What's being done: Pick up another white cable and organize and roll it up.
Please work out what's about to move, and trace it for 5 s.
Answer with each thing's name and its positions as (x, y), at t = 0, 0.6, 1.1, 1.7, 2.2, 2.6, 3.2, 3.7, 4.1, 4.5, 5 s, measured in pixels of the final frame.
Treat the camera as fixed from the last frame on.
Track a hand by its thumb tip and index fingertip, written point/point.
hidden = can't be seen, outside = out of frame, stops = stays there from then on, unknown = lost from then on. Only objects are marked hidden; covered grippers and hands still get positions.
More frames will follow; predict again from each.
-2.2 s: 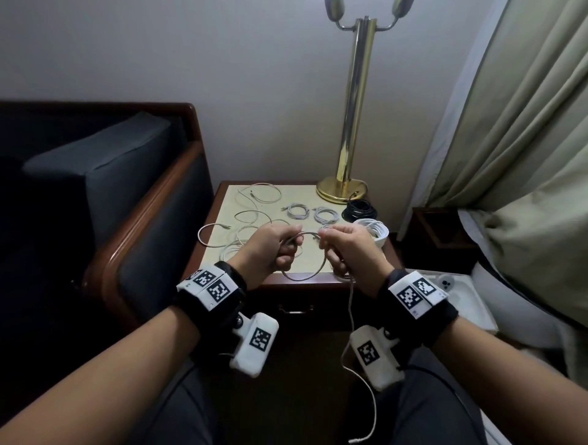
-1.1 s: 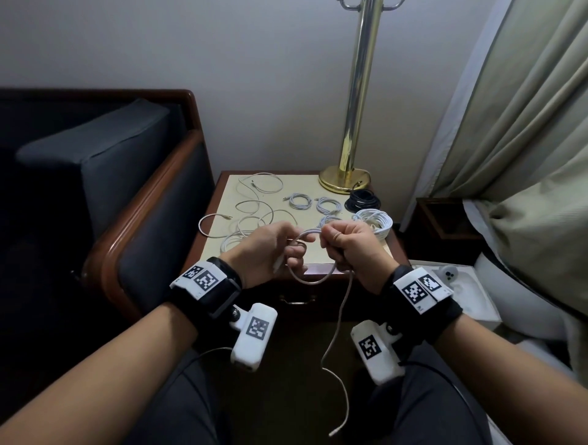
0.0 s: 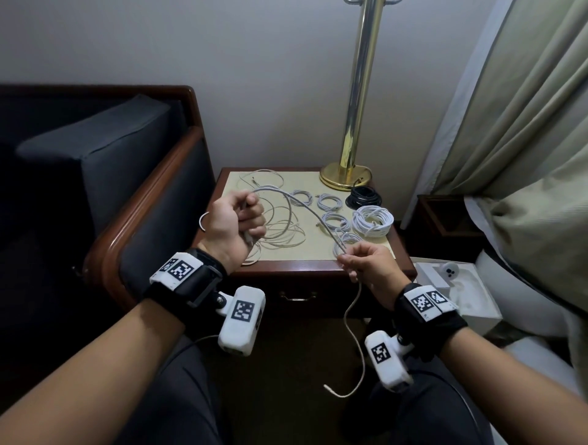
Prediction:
white charging cable: (285, 204) (285, 240) (301, 270) (306, 279) (307, 273) (312, 273) (279, 241) (273, 249) (288, 268) (300, 285) (304, 288)
left hand: (250, 195)/(249, 202) (274, 205)/(290, 219) (303, 236)/(308, 253) (308, 250)/(303, 263) (301, 239)/(295, 254) (300, 242)/(295, 256) (253, 229)/(249, 236) (255, 226)/(264, 238) (282, 239)/(289, 257) (303, 255)/(305, 277) (309, 252)/(310, 280)
right hand: (337, 258)/(347, 259) (304, 266)/(309, 284) (306, 246)/(315, 262) (308, 254)/(308, 254) (315, 260)/(322, 270) (325, 248)/(325, 262) (335, 280)/(345, 282) (310, 304)/(312, 312) (311, 286)/(313, 300) (310, 267)/(315, 275) (314, 274)/(318, 281)

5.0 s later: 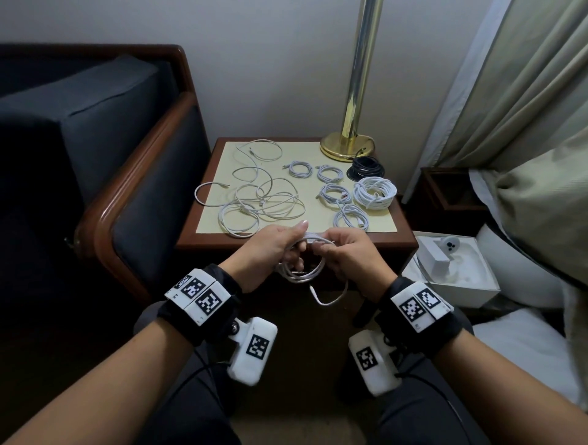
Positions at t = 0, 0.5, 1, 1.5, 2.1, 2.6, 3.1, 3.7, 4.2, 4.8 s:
white charging cable: (303, 259) (303, 262) (299, 270) (306, 273) (303, 290) (310, 287) (311, 286) (299, 278) (290, 275) (295, 271)
left hand: (309, 222)/(310, 251) (292, 226)/(297, 250) (302, 236)/(301, 262) (304, 238)/(308, 269) (305, 251)/(289, 274) (303, 245)/(294, 271) (299, 249)/(299, 279) (278, 247)/(289, 266) (265, 246)/(274, 268) (272, 246)/(282, 262)
right hand: (314, 245)/(318, 252) (324, 244)/(331, 244) (317, 250)/(320, 242) (309, 254)/(320, 269) (327, 273)/(329, 271) (319, 264)/(314, 274) (318, 278)/(318, 283) (319, 290)/(322, 282) (319, 276)/(321, 277) (312, 278)/(315, 284)

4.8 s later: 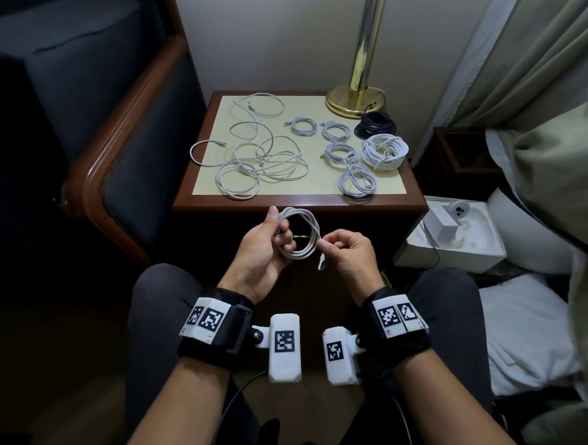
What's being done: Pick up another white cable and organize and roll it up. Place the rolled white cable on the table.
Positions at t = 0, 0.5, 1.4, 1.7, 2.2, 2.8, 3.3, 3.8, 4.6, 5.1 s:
white charging cable: (298, 233) (307, 231) (295, 243) (299, 255) (295, 261) (294, 281) (297, 284) (300, 270) (295, 244) (330, 168)
left hand: (273, 207)/(284, 223) (280, 211)/(290, 232) (280, 215)/(284, 235) (283, 227)/(291, 240) (287, 235)/(293, 250) (293, 248)/(296, 261) (301, 242)/(304, 264) (298, 229)/(301, 251) (292, 207)/(294, 232) (232, 167)/(213, 160)
right hand: (316, 241)/(319, 247) (313, 236)/(312, 239) (313, 237)/(320, 226) (297, 243)/(298, 231) (299, 243)/(300, 240) (304, 253)/(303, 252) (315, 265)/(311, 263) (307, 253)/(307, 265) (304, 242)/(307, 240) (341, 165)/(343, 164)

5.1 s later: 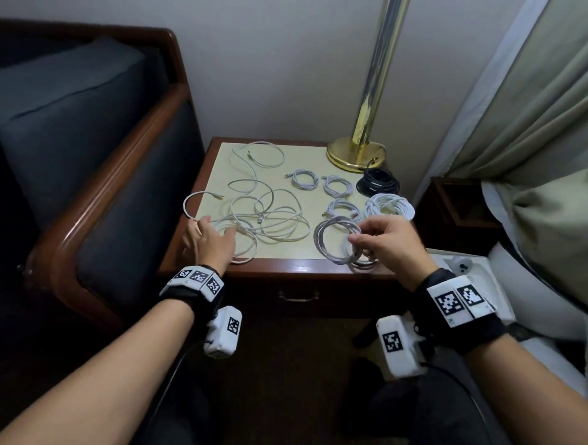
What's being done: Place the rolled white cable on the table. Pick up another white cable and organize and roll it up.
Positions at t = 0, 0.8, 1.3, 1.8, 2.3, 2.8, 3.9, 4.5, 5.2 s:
white charging cable: (337, 240) (312, 153) (313, 161) stops
white charging cable: (246, 183) (246, 183) (246, 183) (249, 172) (285, 46) (312, 6) outside outside (457, 334)
left hand: (229, 227)/(208, 218) (239, 230)/(213, 219) (239, 229)/(213, 218) (239, 231)/(214, 219) (226, 195)/(207, 188) (293, 154)/(264, 120) outside outside (411, 186)/(357, 245)
right hand: (349, 238)/(352, 239) (322, 152)/(317, 155) (315, 161)/(313, 162) (258, 176)/(264, 187) (322, 5)/(313, 34) outside unknown

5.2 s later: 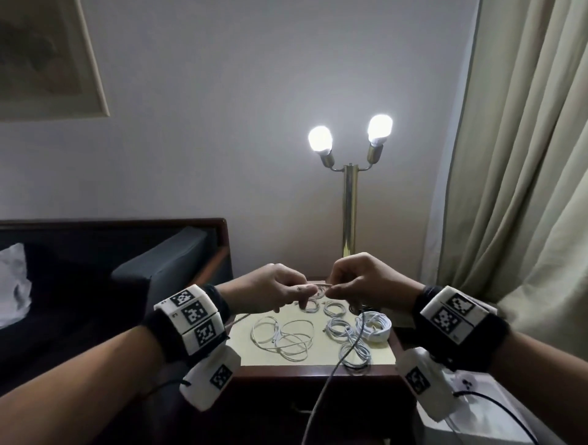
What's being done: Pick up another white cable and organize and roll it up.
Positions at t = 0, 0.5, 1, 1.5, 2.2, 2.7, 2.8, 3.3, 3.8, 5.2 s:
white charging cable: (347, 344) (365, 283) (348, 283) (322, 302) (321, 332) (325, 336) (330, 337) (290, 347) (248, 397) (253, 443)
left hand: (318, 287)/(303, 307) (261, 272)/(253, 292) (243, 235)/(262, 238) (293, 260)/(301, 288) (300, 303)/(293, 312) (306, 294)/(312, 315) (307, 295)/(311, 319) (254, 325)/(253, 342) (217, 379)/(232, 387) (241, 404)/(255, 420)
right hand: (323, 296)/(335, 294) (370, 290)/(378, 288) (357, 293)/(361, 304) (321, 285)/(323, 306) (309, 299)/(320, 323) (314, 297)/(325, 320) (315, 296)/(325, 319) (336, 370)/(346, 369) (301, 441)/outside outside

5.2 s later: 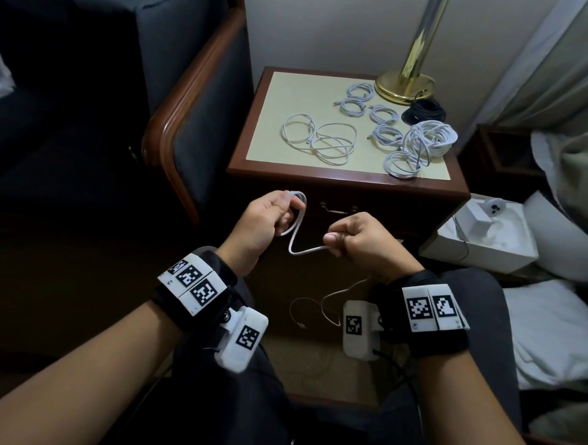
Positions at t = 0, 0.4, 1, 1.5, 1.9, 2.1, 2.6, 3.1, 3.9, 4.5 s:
white charging cable: (295, 229) (301, 242) (299, 220) (278, 196) (308, 220) (317, 238) (343, 277) (344, 295) (330, 247) (317, 230)
left hand: (284, 194)/(301, 210) (302, 212)/(311, 237) (284, 192)/(276, 209) (248, 179)/(250, 189) (292, 188)/(298, 204) (319, 212)/(327, 230) (351, 258)/(358, 277) (353, 271)/(359, 292) (311, 219)/(305, 237) (298, 205)/(312, 222)
right hand: (321, 235)/(338, 254) (310, 215)/(313, 235) (333, 236)/(347, 238) (362, 234)/(374, 236) (357, 257)/(358, 263) (357, 259)/(363, 275) (357, 271)/(357, 280) (351, 274)/(359, 262) (361, 267)/(373, 266) (344, 277)/(343, 293)

